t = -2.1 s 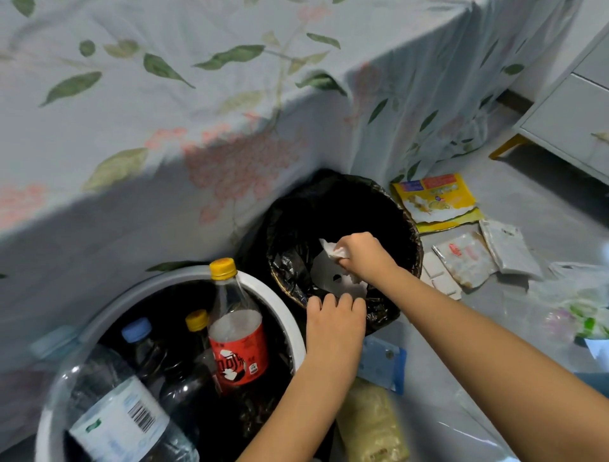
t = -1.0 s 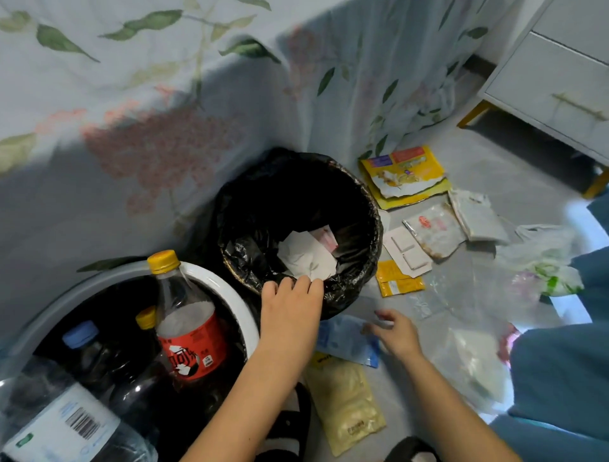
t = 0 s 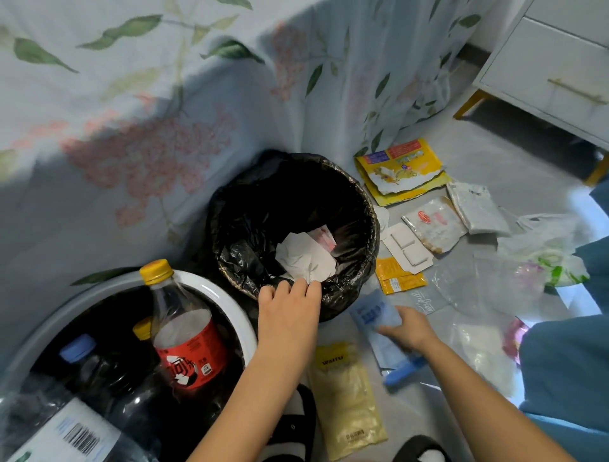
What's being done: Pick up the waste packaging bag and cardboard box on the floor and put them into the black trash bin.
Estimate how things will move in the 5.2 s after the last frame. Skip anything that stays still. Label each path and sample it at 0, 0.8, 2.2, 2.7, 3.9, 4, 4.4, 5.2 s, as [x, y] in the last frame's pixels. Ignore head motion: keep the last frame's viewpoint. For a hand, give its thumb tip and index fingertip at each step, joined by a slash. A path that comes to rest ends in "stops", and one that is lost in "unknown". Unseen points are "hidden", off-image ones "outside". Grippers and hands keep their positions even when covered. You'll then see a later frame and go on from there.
black-lined trash bin: [295, 234] [269, 237] [298, 238] [301, 236] [295, 236] [295, 235] [296, 236] [282, 233]
blue snack pouch: [385, 335] [331, 218] [292, 225] [311, 251] [322, 257] stops
pale yellow WAITU pouch: [346, 398] [346, 398] [346, 398] [346, 398] [339, 390] [343, 383] [401, 289] [349, 230]
left hand: [296, 340]/[306, 311] [315, 226]/[322, 217] [311, 303]/[308, 287] [293, 301]/[308, 289] [300, 294]/[310, 290] [304, 294]/[311, 289] [302, 294]/[309, 289] [302, 209]/[301, 211]
right hand: [373, 328]/[383, 320] [337, 202]/[329, 193] [306, 218]/[299, 211] [310, 238]/[315, 226] [340, 382]/[352, 370] [349, 372]/[350, 364] [406, 274]/[407, 275] [353, 211]/[344, 191]

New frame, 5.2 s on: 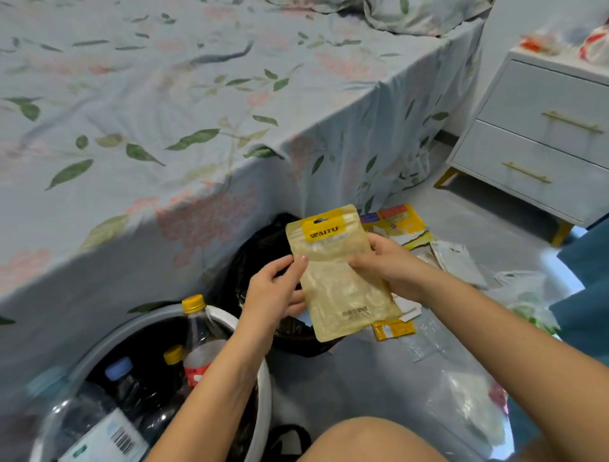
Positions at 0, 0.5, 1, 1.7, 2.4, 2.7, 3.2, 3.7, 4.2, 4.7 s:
black-lined trash bin: [278, 276] [278, 276] [278, 276] [278, 276] [312, 281] [308, 278] [307, 272] [305, 273] stops
pale yellow WAITU pouch: [341, 273] [338, 285] [344, 299] [307, 303] [292, 295] stops
pink paper strip: hidden hidden hidden hidden [347, 329] [347, 329] [347, 329] [351, 330] [387, 304] [291, 258]
left hand: [308, 258]/[307, 260] [289, 273]/[312, 269] [337, 284]/[336, 277] [291, 291]/[288, 284] [378, 275]/[359, 290] [363, 297]/[351, 294] [356, 313]/[350, 303] [351, 312]/[346, 301] [353, 317]/[349, 302] [360, 321]/[352, 304]
right hand: [346, 261]/[340, 246] [346, 249]/[349, 263] [336, 282]/[332, 268] [350, 268]/[359, 277] [409, 276]/[416, 278] [437, 291]/[440, 290] [374, 334]/[375, 315] [351, 344]/[356, 336] [407, 299]/[405, 297] [308, 238]/[308, 235]

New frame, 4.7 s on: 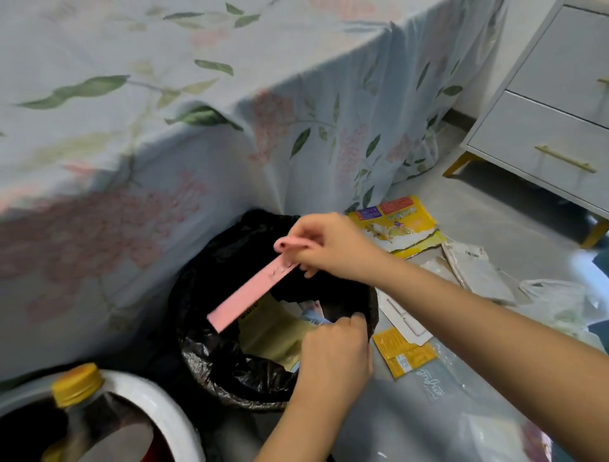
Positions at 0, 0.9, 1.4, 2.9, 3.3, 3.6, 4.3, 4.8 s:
pink paper strip: [259, 286] [258, 312] stops
small golden-yellow packet: [404, 351] [404, 351] [395, 352] [291, 323] [305, 324] stops
clear bag with white lettering: [441, 379] [441, 379] [441, 379] [441, 379] [441, 379] [441, 379] [432, 377] [450, 358]
left hand: [361, 373]/[351, 351] [358, 371]/[352, 352] [357, 357]/[348, 343] [332, 381]/[319, 361] [337, 383]/[328, 358] [340, 382]/[331, 356] [338, 381]/[327, 358] [336, 378]/[327, 362]
right hand: [286, 254]/[287, 249] [393, 288]/[393, 281] [395, 334]/[378, 314] [280, 307]/[288, 283] [424, 313]/[426, 305] [439, 362]/[460, 348] [443, 378]/[467, 382] [460, 359]/[462, 353]

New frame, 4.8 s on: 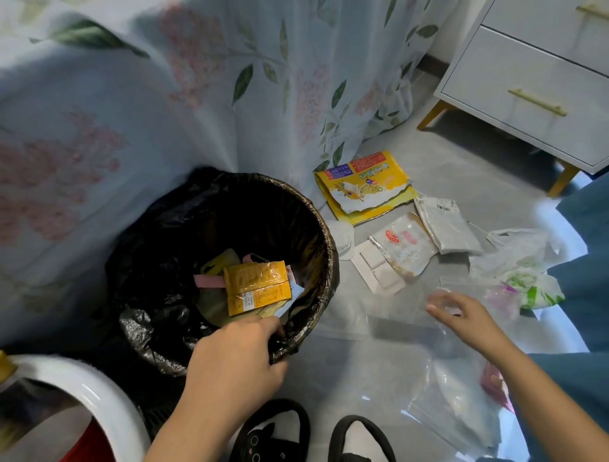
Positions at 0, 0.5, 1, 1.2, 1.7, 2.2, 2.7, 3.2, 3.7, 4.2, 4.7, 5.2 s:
clear bag with white lettering: [414, 310] [406, 207] [225, 241] [168, 241] [93, 241] [223, 273] [258, 248] [249, 278] [249, 300] [238, 268] [243, 282] [226, 261]
small clear plastic wrapper: hidden hidden [362, 258] [354, 212] [280, 237] hidden hidden hidden [287, 264] stops
left hand: [294, 339]/[285, 324] [329, 306]/[297, 259] [219, 262]/[218, 261] [168, 260]/[161, 257] [99, 263]/[98, 269] [203, 271]/[206, 260] [198, 262]/[242, 263] [218, 276]/[229, 261] [205, 292]/[233, 276] [232, 302]/[244, 289] [243, 302]/[248, 289] [277, 317]/[266, 310]
right hand: [425, 309]/[426, 304] [445, 220]/[446, 222] [319, 272]/[323, 241] [310, 216]/[316, 200] [230, 320]/[222, 306] [259, 199]/[250, 219] [273, 243]/[262, 222] [268, 254]/[254, 237] [263, 284]/[263, 268] [230, 254]/[218, 246] [252, 269]/[254, 256] [371, 189]/[364, 193]

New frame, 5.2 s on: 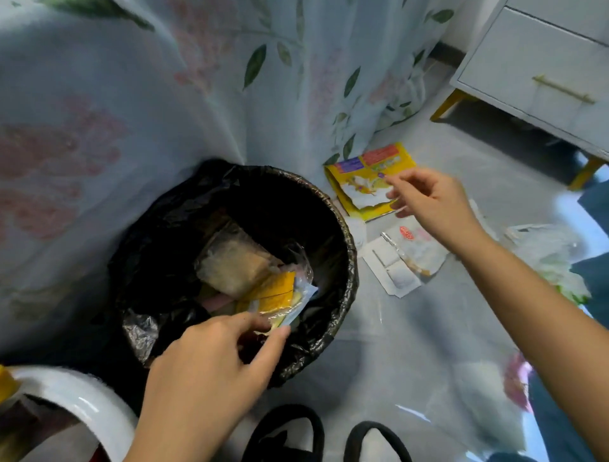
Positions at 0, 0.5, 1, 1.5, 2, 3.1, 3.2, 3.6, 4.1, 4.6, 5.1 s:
black-lined trash bin: [235, 271] [239, 270] [236, 269] [234, 271] [231, 275] [241, 269] [237, 270] [253, 269] [278, 266] stops
white two-compartment blister tray: [389, 270] [389, 270] [393, 270] [431, 231] [215, 217] [294, 293] stops
white snack wrapper with red logo: [417, 245] [417, 245] [417, 245] [417, 245] [417, 245] [417, 245] [417, 245] [426, 238] [438, 248] [480, 302] [472, 322]
left hand: [295, 325]/[281, 316] [337, 361]/[313, 351] [328, 363]/[307, 345] [327, 357]/[298, 344] [321, 355]/[278, 355] [339, 354]/[290, 339] [341, 356]/[291, 335] unknown
right hand: [391, 181]/[384, 187] [383, 280]/[406, 259] [381, 287]/[407, 267] [437, 222]/[429, 224] [254, 196]/[258, 201] [440, 237]/[449, 234] [434, 248]/[451, 251] [422, 259]/[446, 261] [451, 277]/[442, 272] [494, 299]/[470, 292] [477, 328]/[477, 311]

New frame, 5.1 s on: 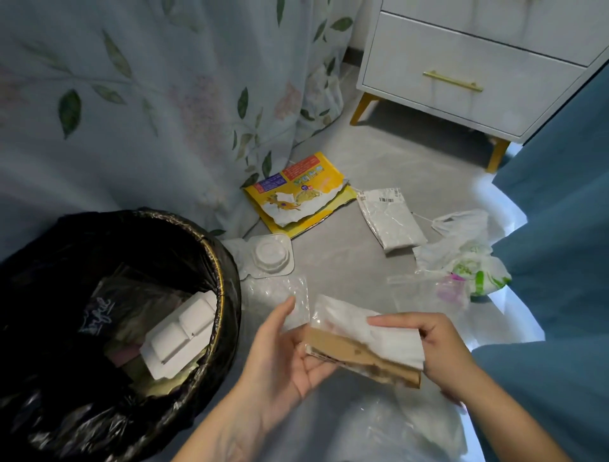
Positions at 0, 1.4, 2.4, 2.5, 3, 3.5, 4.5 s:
black-lined trash bin: [114, 333] [55, 355] [97, 338] [100, 338] [101, 336] [96, 340] outside
white snack wrapper with red logo: [365, 341] [116, 321] [134, 341] [134, 341] [134, 341] [134, 341] hidden
plain clear zip bag: [276, 300] [276, 300] [276, 300] [276, 300] [277, 347] [292, 309] outside
left hand: [307, 304]/[341, 326] [84, 410]/[83, 399] [90, 441]/[100, 426] [95, 440]/[103, 423] [99, 439]/[100, 430] [98, 443]/[98, 430] [46, 381]/[26, 408]
right hand: [379, 342]/[367, 329] [108, 304]/[120, 277] [279, 232]/[282, 220] [300, 309]/[310, 289] [275, 349]/[314, 332] [304, 300]/[311, 301] [191, 322]/[157, 345]

